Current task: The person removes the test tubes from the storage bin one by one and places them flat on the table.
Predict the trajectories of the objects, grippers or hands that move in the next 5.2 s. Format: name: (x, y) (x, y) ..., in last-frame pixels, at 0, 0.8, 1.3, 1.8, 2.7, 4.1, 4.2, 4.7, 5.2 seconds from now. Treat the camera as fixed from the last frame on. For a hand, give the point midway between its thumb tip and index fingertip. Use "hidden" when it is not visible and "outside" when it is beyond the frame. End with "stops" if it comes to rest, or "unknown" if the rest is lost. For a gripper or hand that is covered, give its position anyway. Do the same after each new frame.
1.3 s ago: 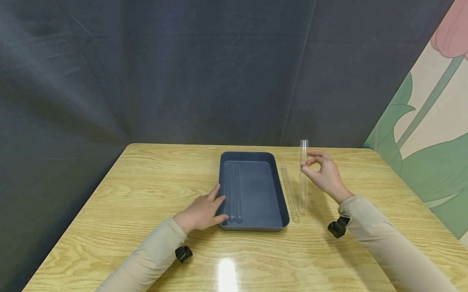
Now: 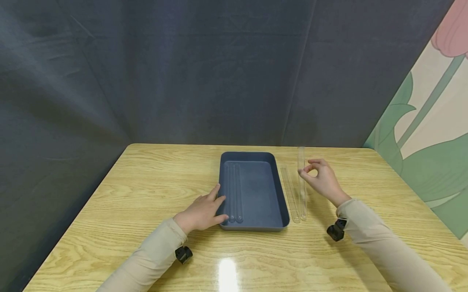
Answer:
clear glass test tube: (302, 184) (301, 192) stops
right hand: (309, 174) (305, 181) (303, 184) (302, 186) (302, 186) (297, 169) (296, 169) (288, 165) (277, 162)

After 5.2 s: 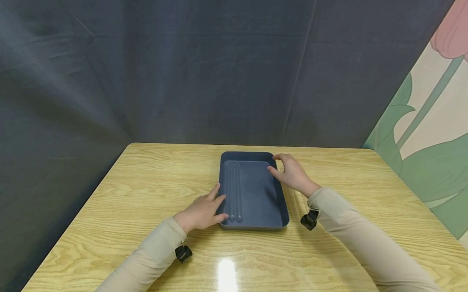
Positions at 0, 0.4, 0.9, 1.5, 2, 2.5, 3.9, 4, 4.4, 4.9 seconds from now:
right hand: (276, 162) (267, 162) (258, 162) (252, 161) (246, 165) (243, 172) (243, 175) stops

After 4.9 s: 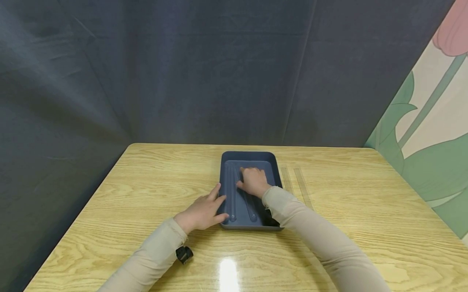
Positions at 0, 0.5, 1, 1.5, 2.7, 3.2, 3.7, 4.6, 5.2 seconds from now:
clear glass test tube: (246, 193) (246, 191) (246, 187) (247, 184) (253, 178) (255, 175) (259, 174) (267, 174) (273, 174)
right hand: (244, 175) (245, 172) (246, 166) (248, 163) (252, 157) (255, 155) (259, 154) (265, 153) (273, 153)

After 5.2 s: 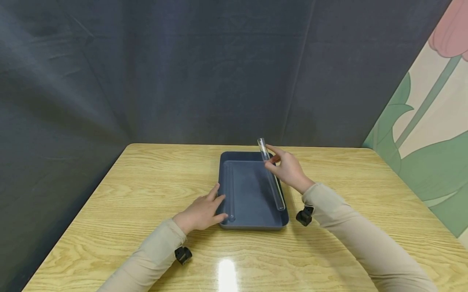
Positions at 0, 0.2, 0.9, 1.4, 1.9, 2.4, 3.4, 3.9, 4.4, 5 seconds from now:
clear glass test tube: (271, 174) (273, 174) (281, 176) (288, 177) (294, 178) (299, 179) (306, 181) (310, 183) (313, 184) (313, 187)
right hand: (271, 153) (273, 153) (280, 154) (288, 155) (294, 156) (299, 157) (307, 159) (311, 161) (313, 164) (313, 168)

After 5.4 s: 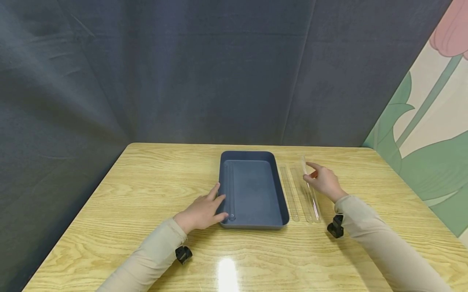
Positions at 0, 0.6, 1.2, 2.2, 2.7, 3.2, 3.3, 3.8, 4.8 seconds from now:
right hand: (312, 169) (307, 171) (304, 173) (304, 175) (303, 175) (304, 176) (304, 176) (305, 172) (293, 164)

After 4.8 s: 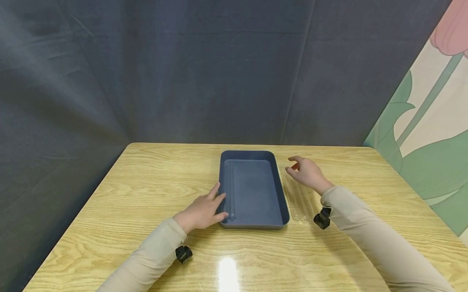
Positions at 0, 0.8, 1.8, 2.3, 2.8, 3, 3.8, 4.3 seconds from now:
right hand: (293, 164) (274, 167) (253, 166) (246, 168) (242, 168) (240, 170) (236, 176) (236, 177)

